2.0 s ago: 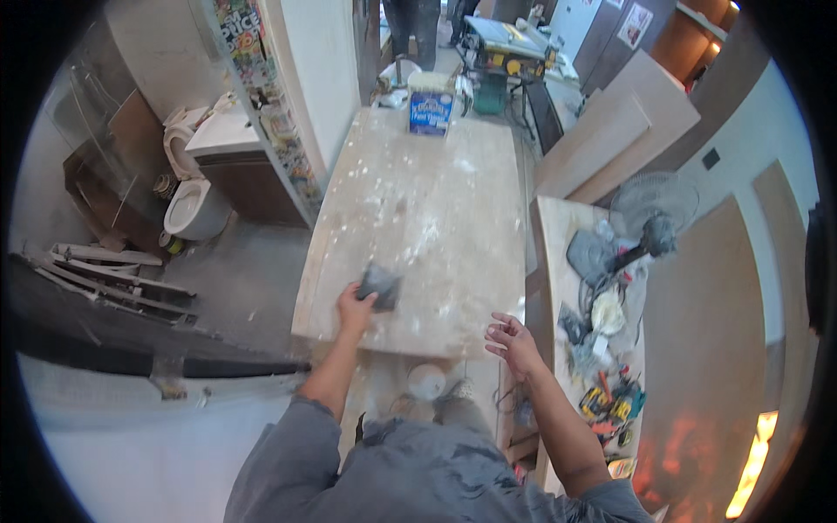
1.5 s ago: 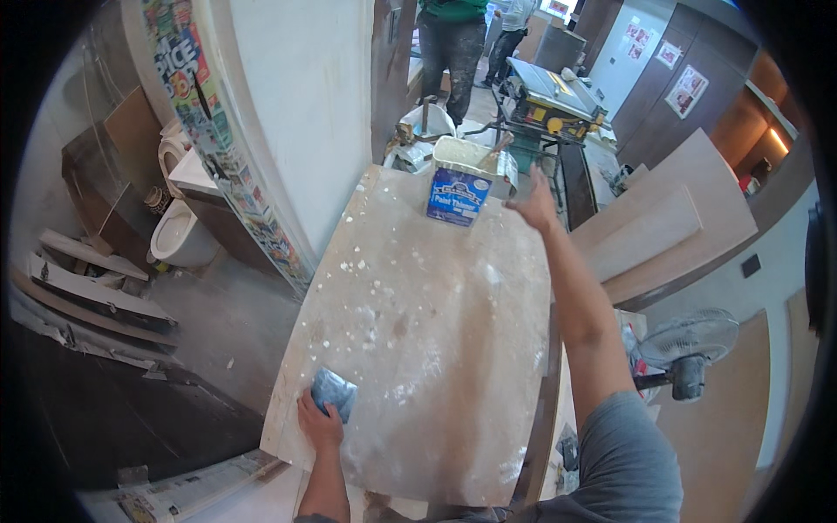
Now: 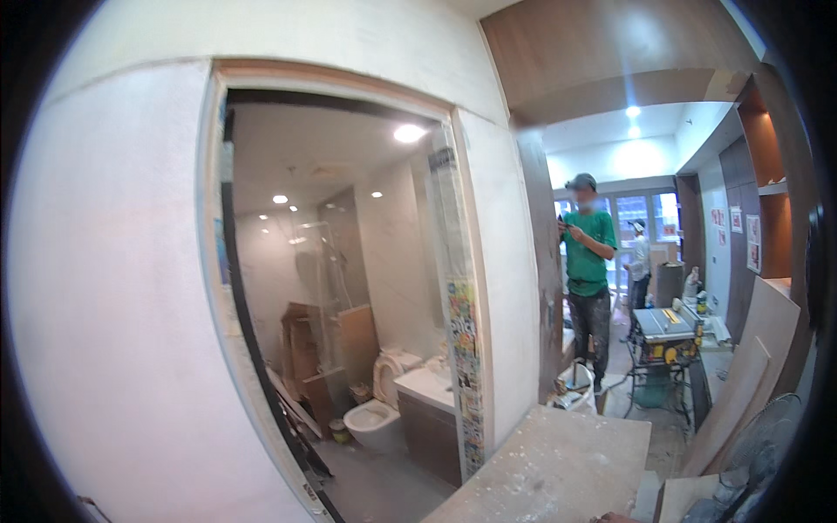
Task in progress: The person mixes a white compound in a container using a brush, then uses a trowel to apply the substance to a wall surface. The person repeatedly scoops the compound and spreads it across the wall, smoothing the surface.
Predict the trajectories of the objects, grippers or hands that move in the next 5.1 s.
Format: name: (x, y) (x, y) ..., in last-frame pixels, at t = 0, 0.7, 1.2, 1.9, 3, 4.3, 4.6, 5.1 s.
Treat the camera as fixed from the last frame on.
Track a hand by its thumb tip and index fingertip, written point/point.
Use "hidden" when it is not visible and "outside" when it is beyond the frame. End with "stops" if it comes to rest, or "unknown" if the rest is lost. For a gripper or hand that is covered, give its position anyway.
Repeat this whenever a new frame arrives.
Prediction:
left hand: (486, 522)/(473, 508) outside outside outside outside outside outside outside
right hand: (549, 512)/(567, 490) outside outside outside outside outside unknown

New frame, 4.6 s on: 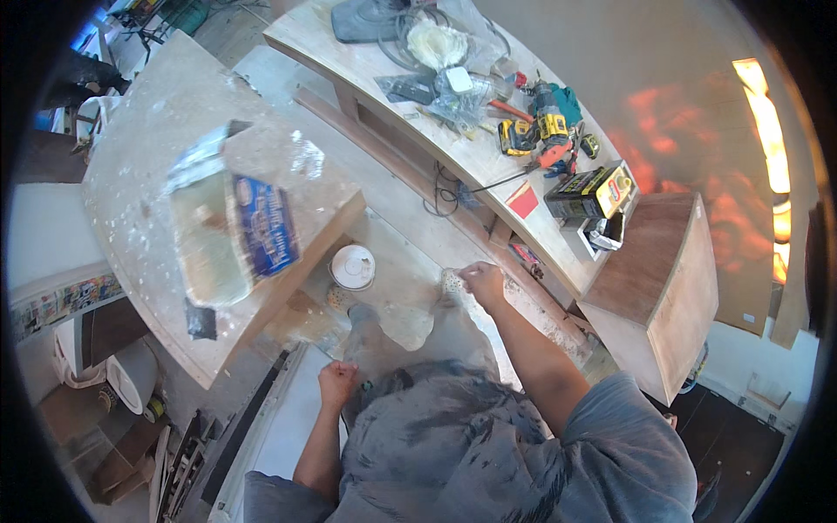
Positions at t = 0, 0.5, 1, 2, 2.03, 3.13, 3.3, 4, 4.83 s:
red and blue lacquer thinner can: (526, 258) (526, 258) (525, 247) (483, 287) (478, 291) (240, 315) (233, 306) (225, 296) (268, 293)
left hand: (355, 365)/(352, 372) (402, 363)/(396, 366) (388, 365)/(383, 371) (449, 340)/(432, 308) (450, 339)/(434, 303) (334, 373)/(316, 283) (335, 373)/(335, 290) (336, 371)/(341, 298) (343, 359)/(341, 304)
right hand: (465, 272)/(465, 272) (529, 270)/(551, 261) (528, 255)/(545, 245) (492, 312)/(502, 277) (489, 316)/(497, 278) (231, 348)/(302, 142) (238, 324)/(278, 134) (224, 331)/(239, 139) (231, 341)/(237, 142)

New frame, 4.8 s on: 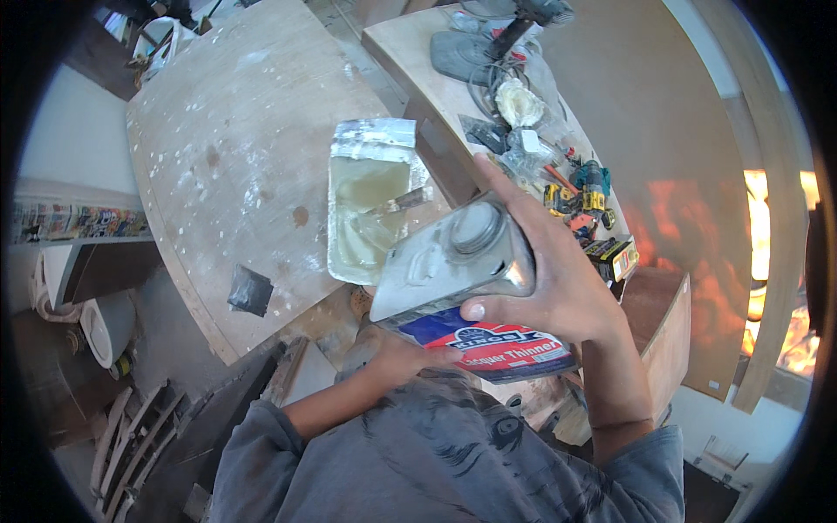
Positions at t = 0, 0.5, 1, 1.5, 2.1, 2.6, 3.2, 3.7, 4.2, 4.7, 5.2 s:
cut-open blue paint thinner can: (373, 203) (373, 203) (373, 203) (373, 203) (373, 203) (373, 203) (377, 212) (352, 226) (337, 229) (347, 231) (346, 233)
wooden-handled paintbrush: (396, 204) (396, 204) hidden hidden hidden hidden (380, 204) (372, 179) hidden hidden hidden
red and blue lacquer thinner can: (468, 288) (526, 310) (508, 312) (533, 305) (526, 302) hidden hidden hidden (529, 301) stops
left hand: (458, 353)/(446, 309) (467, 341)/(456, 273) (426, 343)/(414, 339) (391, 371)/(387, 377) (383, 367)/(382, 372) (395, 362)/(386, 375) (375, 134)/(370, 112) (346, 168)/(329, 154) (322, 128)/(299, 156) (317, 127)/(300, 154) (315, 128)/(300, 154)
right hand: (471, 320)/(491, 168) (525, 352)/(540, 268) (490, 332)/(517, 317) (537, 311)/(545, 313) (542, 312)/(548, 309) (474, 332)/(476, 335) (374, 222)/(376, 199) (372, 163)/(369, 196) (318, 154)/(328, 200) (307, 152)/(319, 196) (321, 139)/(329, 182)

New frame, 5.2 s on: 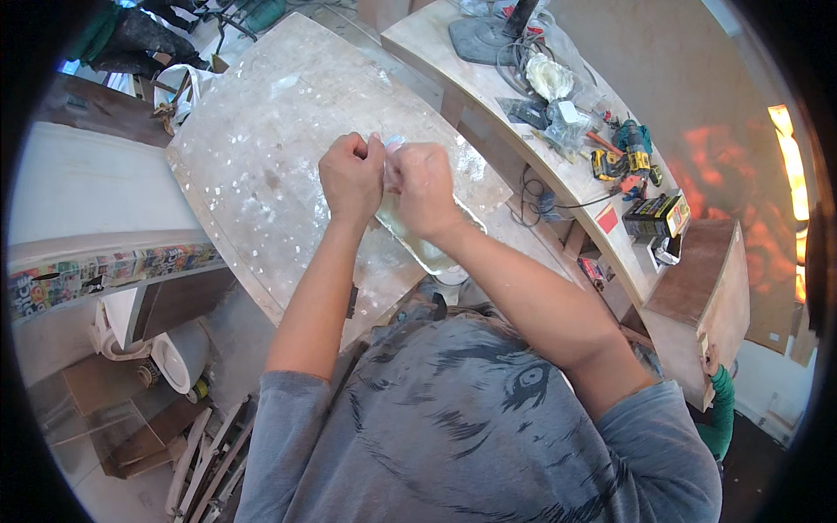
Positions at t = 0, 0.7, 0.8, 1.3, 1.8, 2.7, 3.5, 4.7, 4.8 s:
cut-open blue paint thinner can: (421, 229) (416, 218) (415, 217) (416, 216) (419, 212) (420, 210) (421, 210) (419, 221) (418, 224)
right hand: (392, 149)/(405, 186) (391, 177)/(405, 206) (394, 161)/(405, 190) (396, 167)/(412, 200) (393, 192)/(413, 222) (404, 204)/(427, 228) (400, 209)/(420, 233) (387, 151)/(398, 181) (388, 171)/(402, 195)

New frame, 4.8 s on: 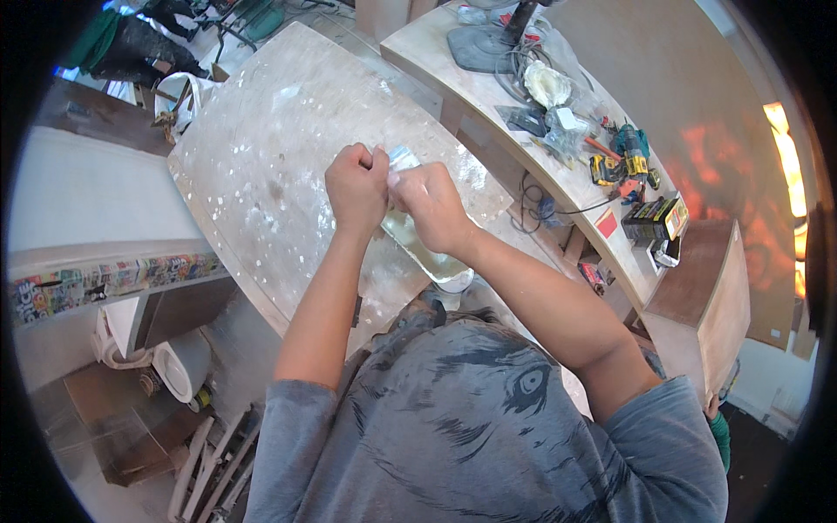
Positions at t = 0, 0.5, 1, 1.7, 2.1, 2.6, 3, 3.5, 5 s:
cut-open blue paint thinner can: (421, 233) (430, 224) (426, 220) (423, 218) (430, 224) (429, 217) (425, 219) (430, 217) (423, 218)
right hand: (394, 182)/(407, 205) (412, 171)/(436, 208) (424, 203)/(449, 229) (407, 211)/(427, 232) (390, 181)/(414, 204) (432, 175)/(451, 209) (410, 200)/(428, 220) (417, 172)/(429, 191) (419, 206)/(438, 234)

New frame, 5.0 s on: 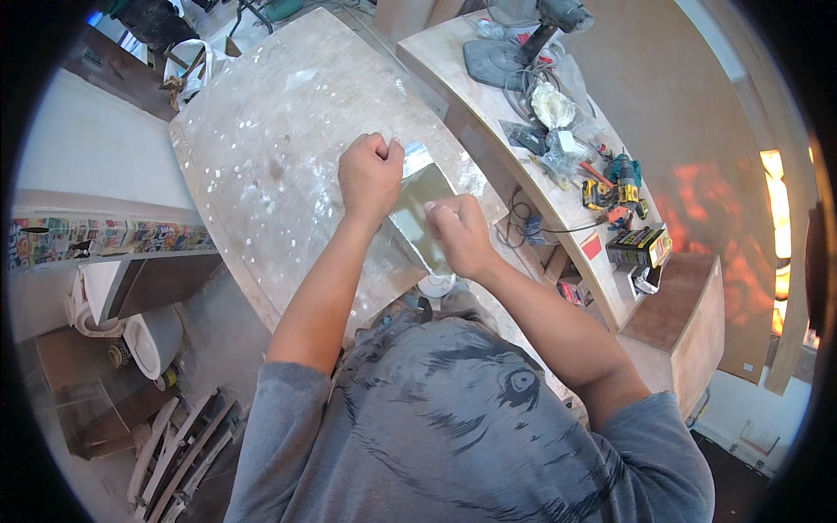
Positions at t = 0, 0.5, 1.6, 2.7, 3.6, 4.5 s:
right hand: (428, 203)/(441, 232) (422, 199)/(437, 228) (443, 143)/(437, 174) (415, 160)/(418, 187) (420, 178)/(436, 209) (418, 193)/(438, 220)

